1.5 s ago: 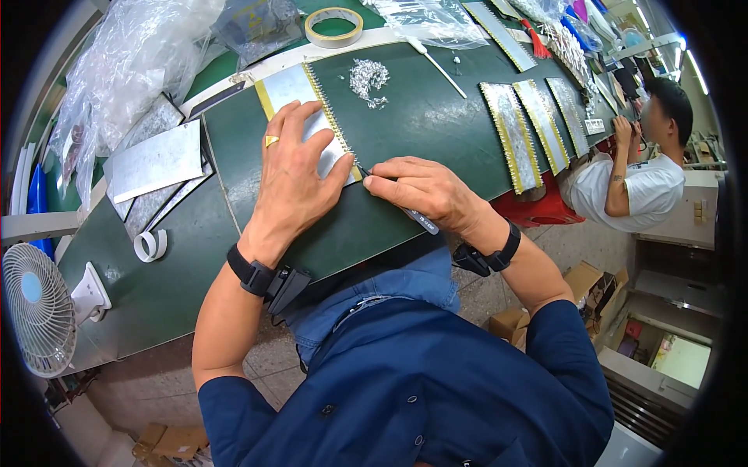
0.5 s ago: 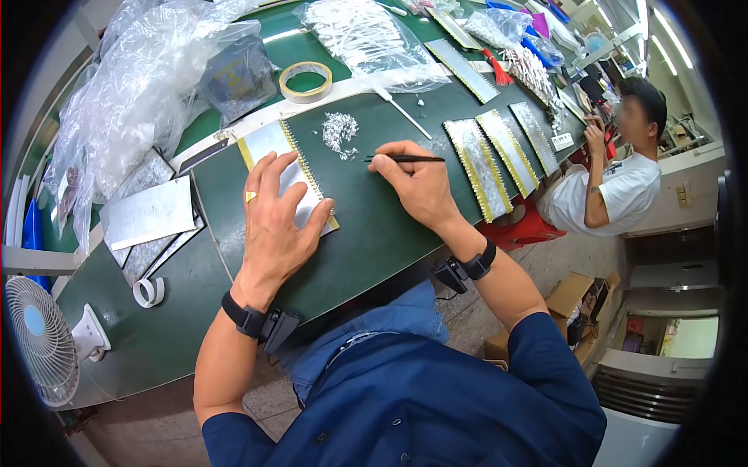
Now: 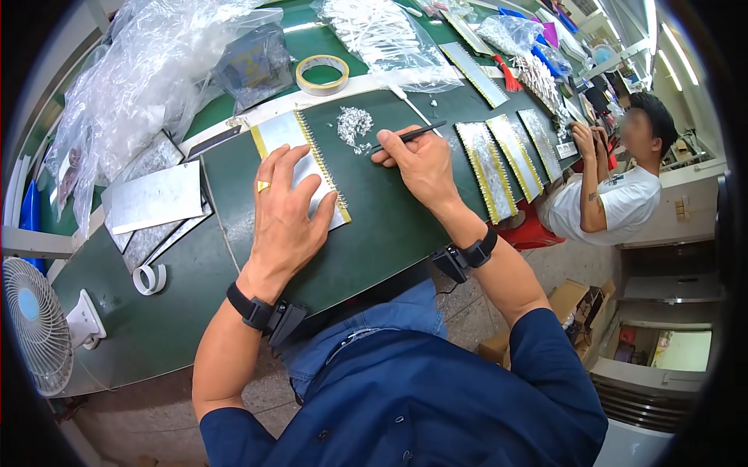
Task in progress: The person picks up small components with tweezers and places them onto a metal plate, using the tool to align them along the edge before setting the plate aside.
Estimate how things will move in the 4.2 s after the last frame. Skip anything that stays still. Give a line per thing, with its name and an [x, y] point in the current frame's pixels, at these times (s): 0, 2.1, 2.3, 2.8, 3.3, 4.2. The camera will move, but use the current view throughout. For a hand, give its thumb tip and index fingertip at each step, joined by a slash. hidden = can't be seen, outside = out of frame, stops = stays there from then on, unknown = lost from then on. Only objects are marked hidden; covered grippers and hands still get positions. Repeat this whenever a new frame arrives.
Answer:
black tweezers: [409, 137] [382, 247] [387, 247] [419, 134] [413, 133] [410, 132]
right hand: [379, 134]/[383, 147] [373, 242]/[360, 225] [370, 237]/[362, 223] [396, 125]/[392, 139] [388, 128]/[388, 142] [385, 127]/[385, 141]

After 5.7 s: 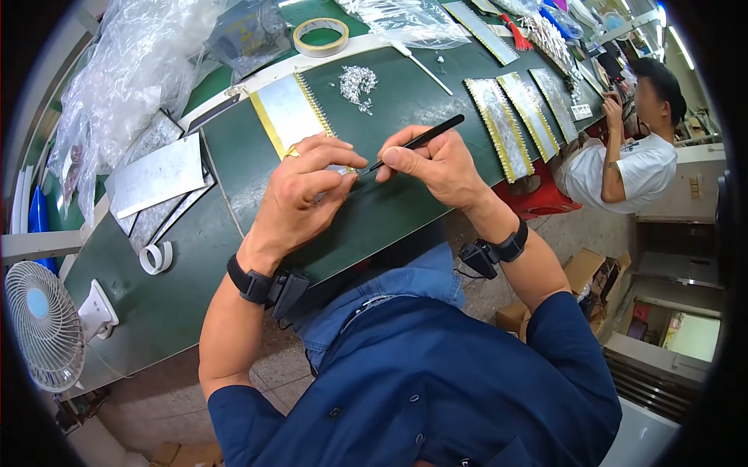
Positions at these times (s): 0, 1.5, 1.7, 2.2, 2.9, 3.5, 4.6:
black tweezers: [415, 144] [395, 187] [422, 144] [404, 151] [425, 156] [412, 144] [398, 132]
left hand: [353, 180]/[326, 193] [327, 155]/[320, 159] [331, 161]/[319, 163] [353, 176]/[326, 180] [343, 164]/[331, 168] [346, 167]/[335, 172] [331, 163]/[323, 145]
right hand: [385, 155]/[381, 156] [365, 187]/[365, 174] [390, 150]/[385, 146] [391, 146]/[376, 146] [389, 155]/[384, 146] [392, 141]/[379, 144] [375, 135]/[371, 144]

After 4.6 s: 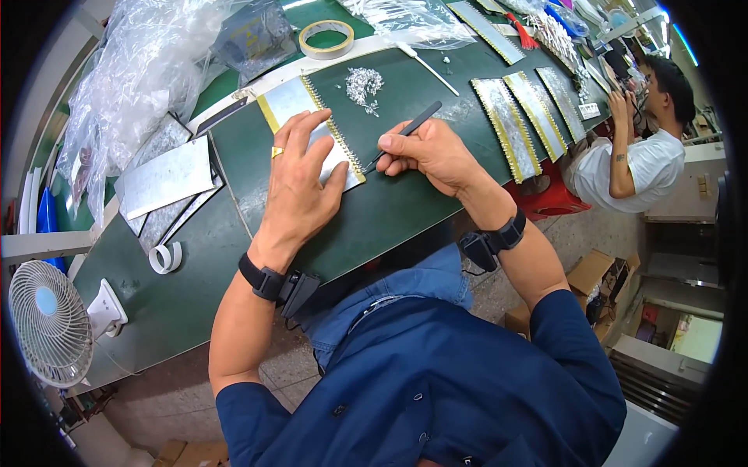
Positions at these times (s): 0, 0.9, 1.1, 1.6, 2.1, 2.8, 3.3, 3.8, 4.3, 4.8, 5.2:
black tweezers: [404, 133] [403, 135] [403, 135] [412, 137] [438, 120] [421, 95] [423, 95] [406, 124] [390, 129] stops
left hand: [338, 165]/[330, 147] [345, 170]/[336, 149] [348, 171]/[339, 151] [350, 174]/[338, 156] [350, 175]/[338, 158] [350, 165]/[334, 151] [349, 165]/[335, 149] [345, 167]/[333, 148] [344, 173]/[339, 151] [348, 174]/[341, 151] [351, 173]/[337, 154]

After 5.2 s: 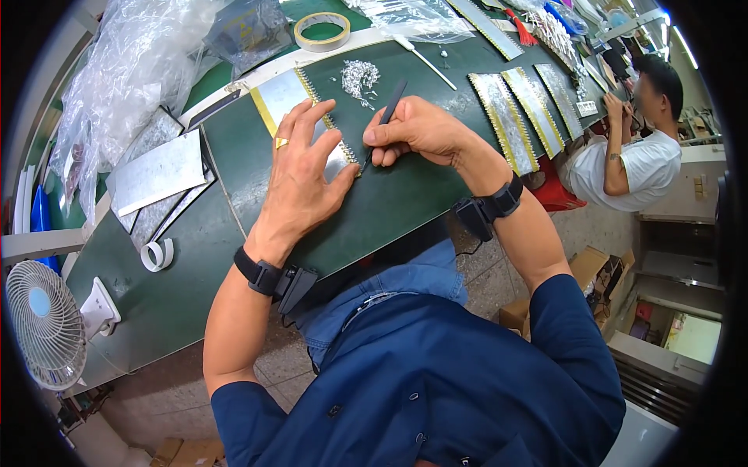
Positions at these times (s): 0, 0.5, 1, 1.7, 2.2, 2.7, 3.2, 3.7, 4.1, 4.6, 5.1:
black tweezers: [385, 121] [397, 121] [409, 193] [405, 196] [404, 193] [415, 184] [421, 171] [444, 160] [442, 153] [440, 152] [448, 152]
metal plate with yellow-taped edges: [304, 127] [304, 127] [304, 127] [304, 127] [304, 127] [304, 127] [298, 138] [273, 197] [262, 208] [298, 174] [314, 168]
left hand: [345, 167]/[332, 148] [344, 166]/[331, 150] [311, 166]/[324, 173] [317, 181]/[317, 193] [317, 175]/[316, 184] [282, 123]/[265, 102] [291, 128]/[266, 79] [214, 175]/[164, 146] [200, 248]/[157, 253] [273, 272]/[236, 266] [339, 236]/[318, 194]
right hand: [365, 134]/[366, 141] [378, 130]/[376, 138] [384, 191]/[380, 173] [383, 195]/[377, 179] [383, 189]/[376, 175] [391, 179]/[388, 163] [398, 166]/[395, 151] [423, 153]/[411, 142] [423, 146]/[411, 137] stops

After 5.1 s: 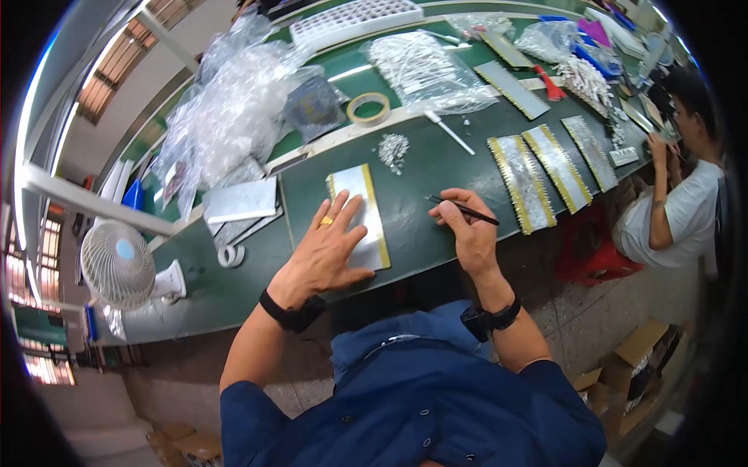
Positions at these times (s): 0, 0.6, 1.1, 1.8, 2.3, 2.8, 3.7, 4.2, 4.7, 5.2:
black tweezers: [464, 210] [453, 148] [445, 168] [402, 205] [401, 203] [399, 202] [405, 198] [439, 179] [417, 200] [406, 204]
left hand: [369, 272]/[357, 236] [368, 238]/[351, 210] [371, 212]/[357, 205] [367, 224]/[357, 210] [359, 198]/[356, 196] [355, 200]/[357, 196] [355, 202]/[359, 203] stops
right hand: [442, 202]/[439, 196] [427, 154]/[430, 153] [423, 169]/[428, 165] [402, 204]/[384, 189] [399, 203]/[380, 187] [398, 201]/[379, 185] [393, 194]/[384, 181] [420, 178]/[420, 170] [409, 191]/[399, 177] [400, 203]/[382, 189]

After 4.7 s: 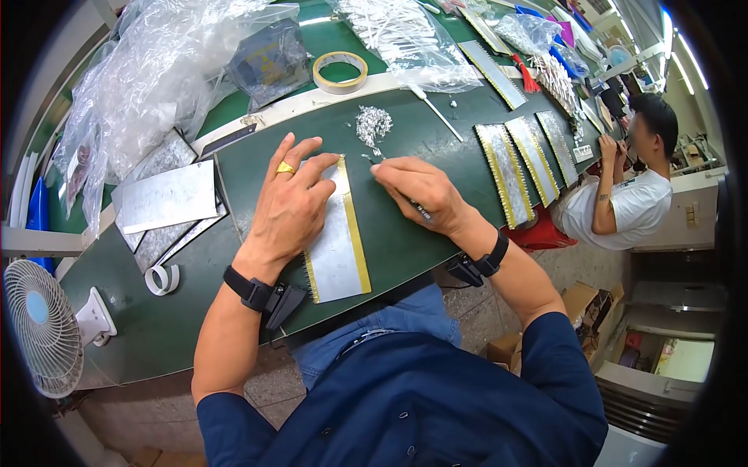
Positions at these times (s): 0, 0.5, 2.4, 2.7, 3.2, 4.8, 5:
black tweezers: [400, 190] [383, 193] [419, 165] [387, 191] hidden [428, 158] [424, 158]
right hand: [387, 178]/[380, 162] [372, 190]/[356, 176] [394, 160]/[389, 149] [371, 185]/[362, 175] unknown

